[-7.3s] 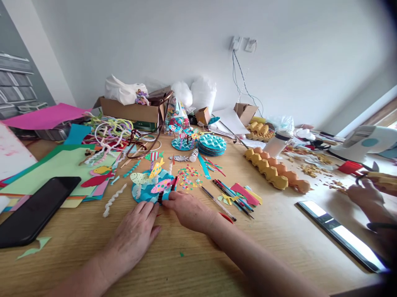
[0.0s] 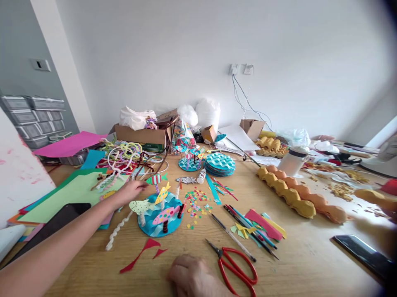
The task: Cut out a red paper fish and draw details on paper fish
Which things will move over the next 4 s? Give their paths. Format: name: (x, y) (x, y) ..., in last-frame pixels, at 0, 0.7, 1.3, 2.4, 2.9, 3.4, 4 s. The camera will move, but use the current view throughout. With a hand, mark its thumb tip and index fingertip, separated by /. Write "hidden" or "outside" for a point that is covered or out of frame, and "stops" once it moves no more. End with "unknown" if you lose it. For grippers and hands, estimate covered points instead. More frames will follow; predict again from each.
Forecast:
blue round base with paper fish: (160, 216) (160, 216) (158, 214) (162, 200) stops
white twisted pipe cleaner: (118, 230) (118, 230) (118, 230) (118, 230) (118, 230) (131, 219) (144, 228)
red-handled scissors: (232, 265) (232, 265) (232, 265) (232, 265) (232, 265) (232, 265) (230, 280)
left hand: (149, 180)/(150, 180) (128, 228)/(132, 211) (131, 224)/(134, 209) (143, 206)/(144, 193) (119, 216)/(116, 216) (126, 226)/(128, 219) (138, 234)/(144, 224)
right hand: (174, 281)/(165, 288) (185, 237)/(185, 222) (184, 225)/(186, 215) (181, 206)/(183, 201) (185, 231)/(176, 229) (209, 265)/(200, 270) (238, 273)/(232, 273)

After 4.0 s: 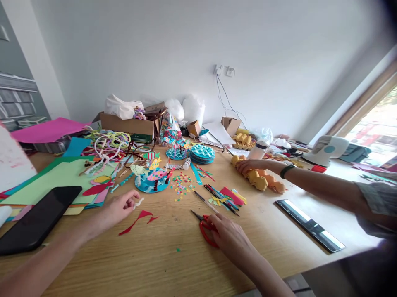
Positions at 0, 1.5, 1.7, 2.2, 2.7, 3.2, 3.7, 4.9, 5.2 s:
red paper fish: (97, 189) (97, 189) (97, 189) (97, 189) (97, 189) (97, 189) (97, 189) (102, 181) (113, 181)
white twisted pipe cleaner: (138, 203) (125, 213) stops
red-handled scissors: (207, 227) (226, 223) stops
left hand: (133, 207)/(138, 201) (128, 194)/(131, 193) (129, 194)/(131, 195) (132, 198)/(132, 203) (127, 195)/(132, 194) (122, 189)/(127, 189) (111, 174)/(109, 176) (105, 185)/(108, 182) (114, 187)/(117, 175)
right hand: (212, 226)/(209, 228) (143, 225)/(146, 228) (137, 230)/(144, 231) (132, 237)/(139, 236) (130, 241)/(133, 243) (123, 251)/(131, 253) unknown

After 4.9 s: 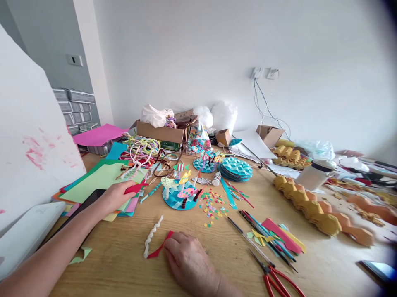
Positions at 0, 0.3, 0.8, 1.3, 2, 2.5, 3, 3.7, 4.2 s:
red paper fish: (134, 189) (143, 191) (146, 193) (133, 175) (128, 170) (151, 198) (182, 253) stops
white twisted pipe cleaner: (153, 235) (153, 235) (153, 235) (153, 235) (153, 235) (153, 235) (153, 235) (153, 235) (153, 227)
long red paper scrap: (161, 246) (161, 246) (161, 246) (163, 239) (160, 228) (157, 230) (157, 230) (159, 228) (160, 227)
red-handled scissors: (275, 279) (275, 279) (275, 279) (275, 279) (275, 279) (275, 279) (275, 279) (270, 277) (277, 289)
left hand: (136, 193)/(138, 189) (143, 196)/(147, 183) (144, 196)/(145, 196) (134, 182)/(130, 172) (124, 176)/(126, 176) (148, 194)/(140, 203) (170, 258)/(170, 264) (171, 245)/(179, 243) (145, 234)/(154, 229)
right hand: (170, 250)/(167, 255) (167, 255)/(164, 261) (169, 254)/(166, 259) (153, 267)/(157, 271) (142, 268)/(145, 255) (164, 270)/(169, 269) (206, 248)/(204, 254) (266, 274)/(260, 276) (275, 280)/(267, 282)

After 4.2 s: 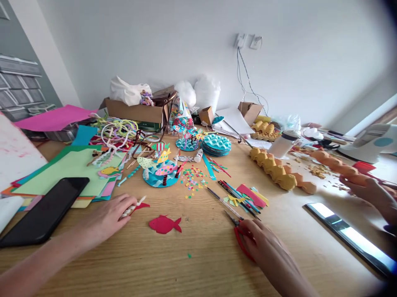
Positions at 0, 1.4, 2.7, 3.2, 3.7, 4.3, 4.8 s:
white twisted pipe cleaner: (133, 207) (137, 194) (126, 202) stops
long red paper scrap: (141, 206) (138, 198) (128, 202) stops
red-handled scissors: (242, 236) (250, 230) stops
left hand: (125, 214)/(135, 208) (130, 198)/(134, 202) (154, 227)/(158, 220) (161, 224)/(156, 224) (157, 219)/(156, 223) (157, 224)/(164, 217) (157, 228)/(165, 217)
right hand: (243, 230)/(237, 232) (218, 227)/(212, 232) (216, 233)/(209, 237) (180, 217)/(177, 223) (179, 206)/(174, 210) (238, 191)/(234, 194) (242, 192)/(237, 194)

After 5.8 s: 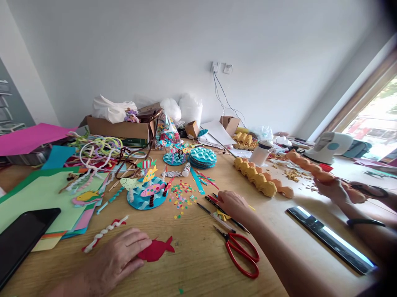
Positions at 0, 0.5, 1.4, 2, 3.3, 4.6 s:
clear pen with black tip: (215, 218) (215, 218) (215, 218) (215, 218) (188, 258) (191, 253)
thin black pencil: (231, 217) (213, 188) (224, 194) (208, 199) (220, 208) (220, 208)
left hand: (145, 259)/(153, 245) (145, 253)/(153, 246) (145, 258)/(153, 251) (141, 257)/(153, 251) (136, 259)/(152, 264) (134, 254)/(150, 262)
right hand: (220, 200)/(219, 203) (219, 195)/(218, 196) (219, 186)/(212, 183) (213, 207)/(212, 208) (165, 253)/(175, 246) (174, 250)/(168, 250)

